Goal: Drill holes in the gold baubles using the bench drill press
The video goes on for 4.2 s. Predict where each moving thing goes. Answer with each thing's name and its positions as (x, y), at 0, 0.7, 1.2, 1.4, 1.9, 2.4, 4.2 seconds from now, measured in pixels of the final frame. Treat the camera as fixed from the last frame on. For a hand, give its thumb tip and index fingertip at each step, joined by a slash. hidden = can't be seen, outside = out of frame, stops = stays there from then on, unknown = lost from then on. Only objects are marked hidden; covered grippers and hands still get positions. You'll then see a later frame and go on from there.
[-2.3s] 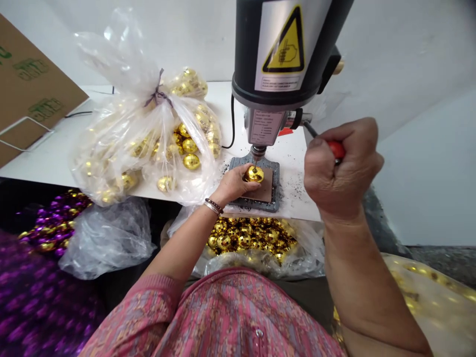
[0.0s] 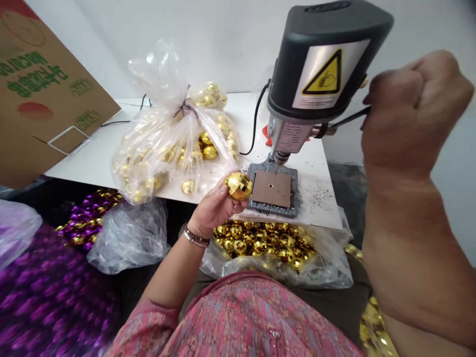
gold bauble: (238, 185) (271, 176) (278, 179) (278, 179) (278, 179) (275, 180) hidden
drill press feed lever with red knob: (353, 117) (343, 110) (345, 110) (354, 116) (345, 145) (334, 151) (341, 134)
left hand: (230, 177)/(241, 171) (273, 182)/(269, 176) (277, 190)/(275, 170) (277, 190)/(273, 171) (277, 190)/(274, 173) (277, 191)/(274, 174) (179, 180)/(174, 178)
right hand: (393, 74)/(387, 95) (404, 17)/(387, 48) (400, 20)/(393, 49) (380, 71)/(401, 87) (345, 155)/(334, 155) (332, 166)/(324, 163) (363, 126)/(358, 133)

